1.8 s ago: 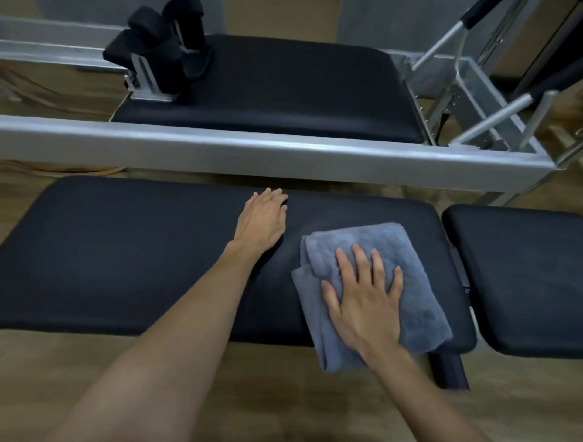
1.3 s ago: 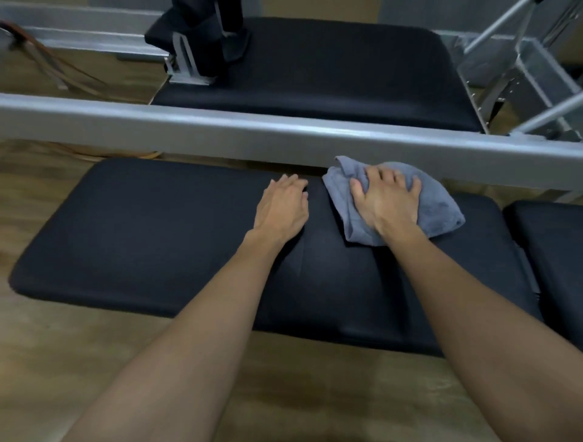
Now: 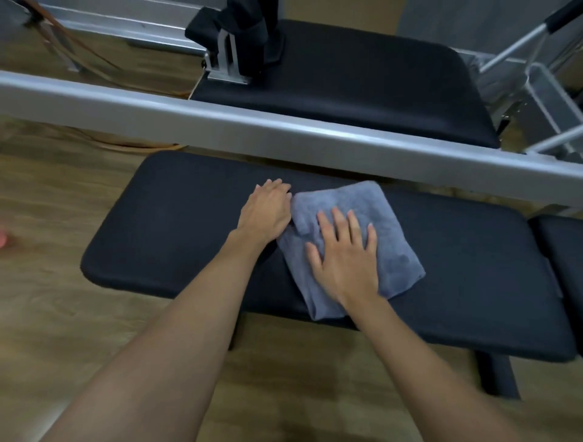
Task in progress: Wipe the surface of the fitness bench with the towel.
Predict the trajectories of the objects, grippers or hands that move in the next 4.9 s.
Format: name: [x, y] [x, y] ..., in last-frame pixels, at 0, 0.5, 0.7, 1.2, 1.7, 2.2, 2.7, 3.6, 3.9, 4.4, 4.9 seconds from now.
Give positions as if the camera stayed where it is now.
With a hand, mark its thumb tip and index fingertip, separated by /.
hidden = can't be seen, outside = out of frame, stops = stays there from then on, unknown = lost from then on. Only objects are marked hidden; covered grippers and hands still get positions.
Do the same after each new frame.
grey folded towel: [351, 246] [286, 198] [276, 177] [223, 258] [201, 167] [150, 234] [205, 192] [286, 203] [423, 223] [536, 292] [376, 281]
left hand: [285, 192]/[286, 186] [214, 173]/[215, 170] [168, 177]/[173, 165] [156, 169]/[163, 164] [123, 156]/[130, 155] [105, 199]/[102, 203] [176, 178]/[175, 163] [275, 179]/[265, 155] [421, 199]/[409, 173] [538, 271]/[526, 237] [367, 263]/[355, 228]
right hand: [312, 244]/[324, 218] [251, 195]/[258, 174] [244, 160]/[256, 156] [179, 278]/[191, 244] [160, 160]/[173, 144] [80, 264]/[77, 229] [188, 184]/[190, 160] [283, 180]/[284, 159] [426, 199]/[424, 180] [549, 274]/[549, 248] [371, 264]/[378, 235]

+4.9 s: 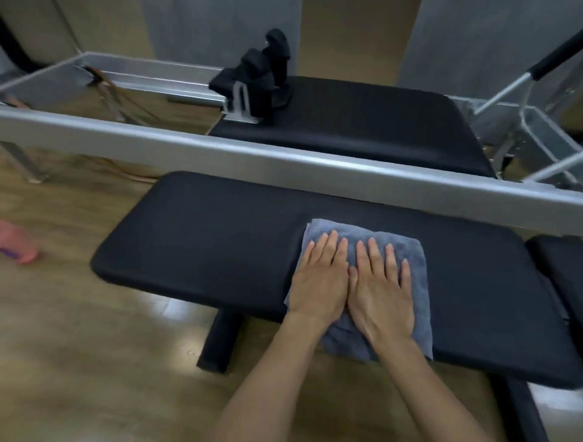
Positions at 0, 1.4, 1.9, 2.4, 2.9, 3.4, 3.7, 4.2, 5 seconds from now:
grey folded towel: [360, 287] [312, 218] [489, 273] [504, 287] [501, 269] outside outside outside outside
left hand: [349, 265]/[341, 237] [307, 195]/[298, 180] [483, 251]/[459, 231] [505, 264]/[475, 246] unknown
right hand: [354, 268]/[364, 244] [315, 196]/[322, 181] [503, 250]/[495, 232] [509, 276]/[503, 265] [486, 296]/[519, 276] outside outside outside outside

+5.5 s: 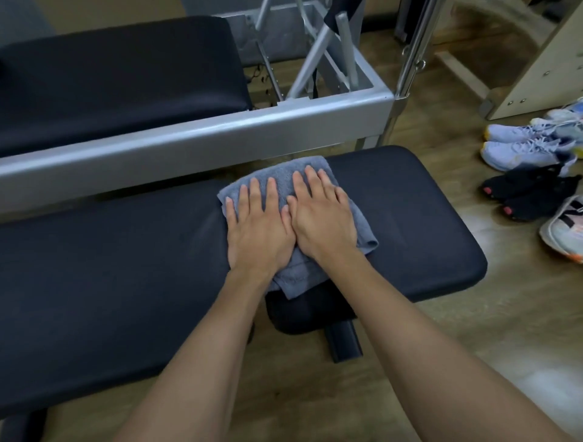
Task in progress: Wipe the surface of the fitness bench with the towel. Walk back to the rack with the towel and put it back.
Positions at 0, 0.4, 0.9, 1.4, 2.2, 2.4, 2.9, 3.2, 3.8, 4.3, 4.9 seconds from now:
grey folded towel: [293, 223] [293, 191] [410, 206] [374, 278] [289, 191] [291, 195] [281, 203] [276, 241] [305, 334] [212, 252] hidden
left hand: [284, 204]/[269, 179] [289, 171]/[269, 152] [423, 187]/[404, 158] [377, 259]/[357, 221] [273, 163]/[264, 165] [273, 171]/[263, 169] [265, 194]/[231, 171] [256, 223]/[236, 195] [258, 320]/[241, 279] [155, 207]/[187, 200] unknown
right hand: [293, 197]/[301, 170] [297, 165]/[303, 145] [429, 184]/[438, 164] [392, 254]/[401, 231] [284, 156]/[294, 166] [290, 162]/[296, 171] [243, 177]/[252, 180] [252, 203]/[255, 208] [265, 285]/[266, 289] [197, 147]/[176, 136] unknown

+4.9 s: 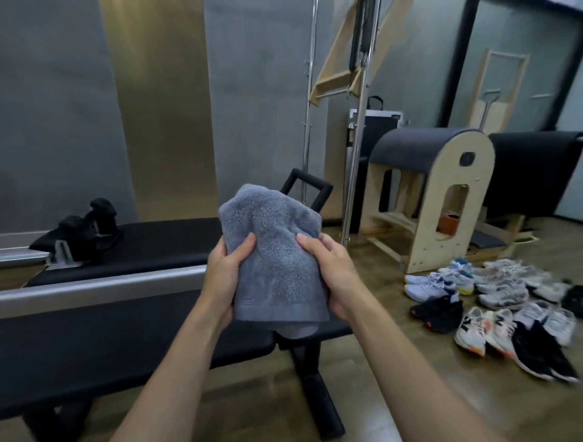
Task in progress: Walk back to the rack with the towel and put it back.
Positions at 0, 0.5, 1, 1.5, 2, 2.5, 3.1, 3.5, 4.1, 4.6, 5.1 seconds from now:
grey folded towel: [275, 260] outside hidden hidden hidden hidden hidden hidden hidden hidden hidden
left hand: [256, 236]/[258, 229] outside unknown
right hand: [295, 238]/[291, 235] outside unknown

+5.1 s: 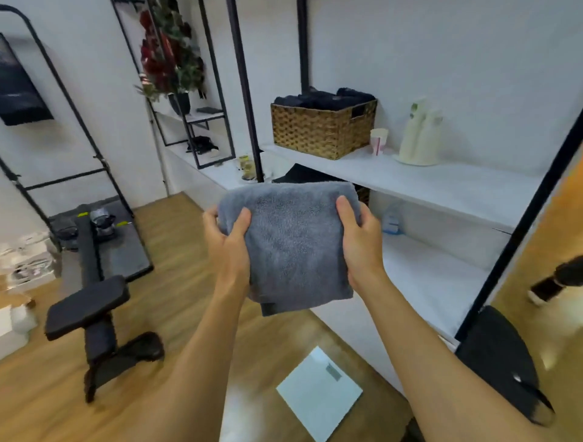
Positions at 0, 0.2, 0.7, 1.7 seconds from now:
grey folded towel: [291, 246] [308, 227] [371, 257] [421, 260]
left hand: [246, 208]/[235, 206] [279, 193]/[270, 193] [353, 233]/[352, 226] [407, 242]/[408, 235]
right hand: [339, 195]/[331, 202] [349, 195]/[346, 201] [405, 243]/[399, 248] [444, 261]/[448, 258]

